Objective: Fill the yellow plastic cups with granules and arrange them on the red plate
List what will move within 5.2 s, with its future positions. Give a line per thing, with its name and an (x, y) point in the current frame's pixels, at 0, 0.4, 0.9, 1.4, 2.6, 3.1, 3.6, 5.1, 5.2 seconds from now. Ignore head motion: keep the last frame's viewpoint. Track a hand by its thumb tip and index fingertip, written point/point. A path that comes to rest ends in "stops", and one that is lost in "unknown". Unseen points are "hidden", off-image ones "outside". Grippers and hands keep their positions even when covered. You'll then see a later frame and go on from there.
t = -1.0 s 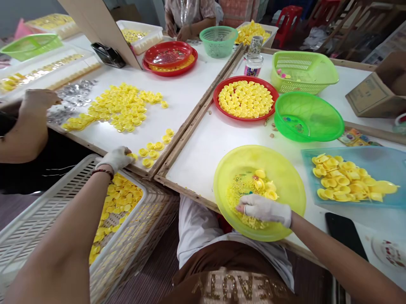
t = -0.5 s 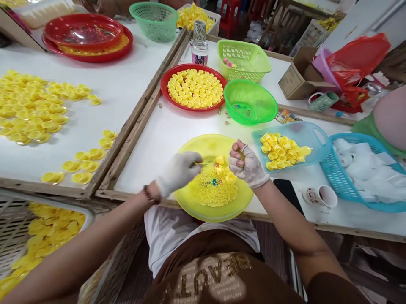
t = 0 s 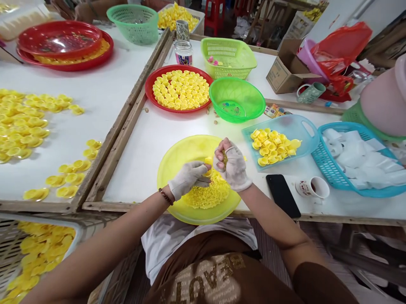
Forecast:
yellow plastic cup: (208, 173) (208, 176) (207, 177) (207, 176) (184, 170) hidden hidden hidden hidden
left hand: (212, 167)/(209, 168) (206, 174)/(206, 171) (205, 172)/(206, 173) (207, 172)/(205, 172) (181, 163)/(182, 169) unknown
right hand: (225, 139)/(223, 150) (215, 144)/(213, 156) (215, 145)/(214, 157) (216, 147)/(215, 159) (201, 165)/(199, 171) (194, 186)/(203, 191) (189, 187)/(189, 182) (219, 142)/(221, 154) (217, 144)/(219, 155)

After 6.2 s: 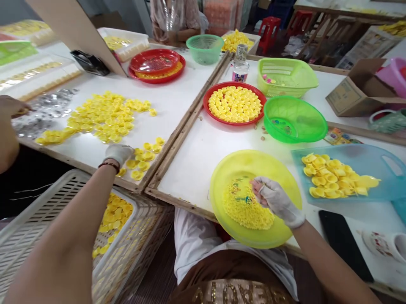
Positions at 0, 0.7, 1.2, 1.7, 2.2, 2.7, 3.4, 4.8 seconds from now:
yellow plastic cup: hidden (272, 195) (267, 197) (248, 188) (243, 184) (229, 177) hidden hidden
left hand: (139, 147)/(133, 148) (270, 200)/(269, 194) (267, 202)/(266, 198) (247, 194)/(246, 187) (241, 190)/(242, 185) (231, 183)/(232, 174) (137, 148)/(130, 148) (265, 196)/(264, 187)
right hand: (252, 180)/(257, 190) (316, 166)/(308, 176) (291, 169)/(285, 178) (281, 170)/(279, 180) (251, 193)/(249, 198) (249, 195)/(241, 193) (281, 169)/(280, 181) (296, 163)/(287, 176)

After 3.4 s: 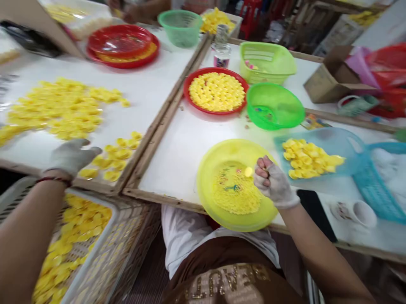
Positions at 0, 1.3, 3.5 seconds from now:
left hand: (110, 145)/(102, 145) (250, 185)/(249, 176) (196, 153)/(194, 147)
right hand: (264, 157)/(264, 169) (278, 150)/(271, 164) (331, 149)/(338, 141)

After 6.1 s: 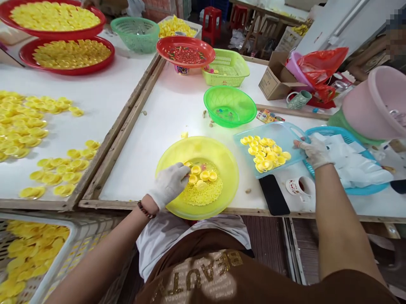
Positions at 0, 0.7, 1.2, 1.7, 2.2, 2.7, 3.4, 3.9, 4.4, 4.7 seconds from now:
yellow plastic cup: hidden (184, 172) (168, 180) (168, 176) (190, 181) (196, 185) (138, 172) (26, 200) (24, 197) (21, 194)
left hand: (187, 176)/(188, 175) (188, 176)/(185, 168) (183, 181)/(180, 172) (181, 178)/(177, 169) (198, 187)/(195, 179) (203, 192)/(201, 182) (153, 175)/(148, 168) (37, 197)/(24, 200) unknown

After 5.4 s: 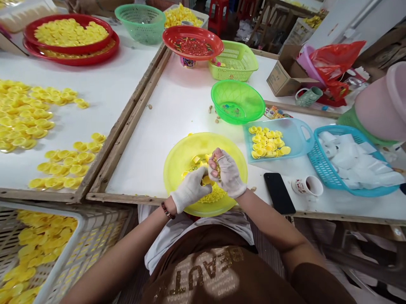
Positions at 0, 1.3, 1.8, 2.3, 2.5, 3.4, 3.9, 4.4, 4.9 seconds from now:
yellow plastic cup: (207, 180) (192, 173) outside (12, 177) (19, 180) stops
yellow plastic cup: hidden hidden hidden hidden hidden (210, 177) (208, 177) (206, 176) (160, 177)
left hand: (207, 186)/(208, 181) (196, 178)/(195, 167) (17, 167)/(3, 162) (52, 145)/(53, 144) (168, 167)/(168, 164) (210, 183)/(208, 179) (210, 183)/(208, 179) (208, 182)/(206, 176) (176, 181)/(174, 171)
right hand: (218, 149)/(216, 159) (207, 168)/(209, 176) (200, 196)/(204, 191) (203, 172)/(205, 177) (210, 158)/(213, 165) (216, 149)/(215, 160) (213, 154)/(211, 165) (209, 157)/(211, 166) (195, 178)/(202, 185)

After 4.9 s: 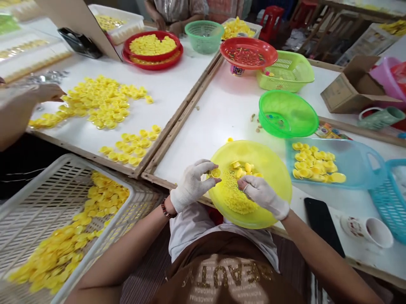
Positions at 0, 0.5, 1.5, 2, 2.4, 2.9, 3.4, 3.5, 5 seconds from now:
yellow plastic cup: (215, 173) (229, 178) (159, 159) (122, 149) (122, 149) (122, 149) (122, 149) (122, 149) hidden
yellow plastic cup: hidden hidden hidden hidden hidden (252, 181) (251, 179) (254, 179) (157, 126)
left hand: (220, 179)/(220, 169) (231, 185)/(232, 175) (116, 137)/(110, 139) (243, 161)/(246, 162) (245, 174)/(251, 175) (246, 179)/(251, 178) (244, 180)/(251, 177) (252, 184)/(255, 178) (161, 130)/(157, 122)
right hand: (238, 181)/(241, 190) (239, 175)/(235, 171) (234, 187)/(236, 191) (273, 159)/(269, 169) (285, 152)/(274, 162) (285, 155)/(273, 166) (274, 164)/(265, 171) (261, 171)/(255, 175) (233, 179)/(237, 188)

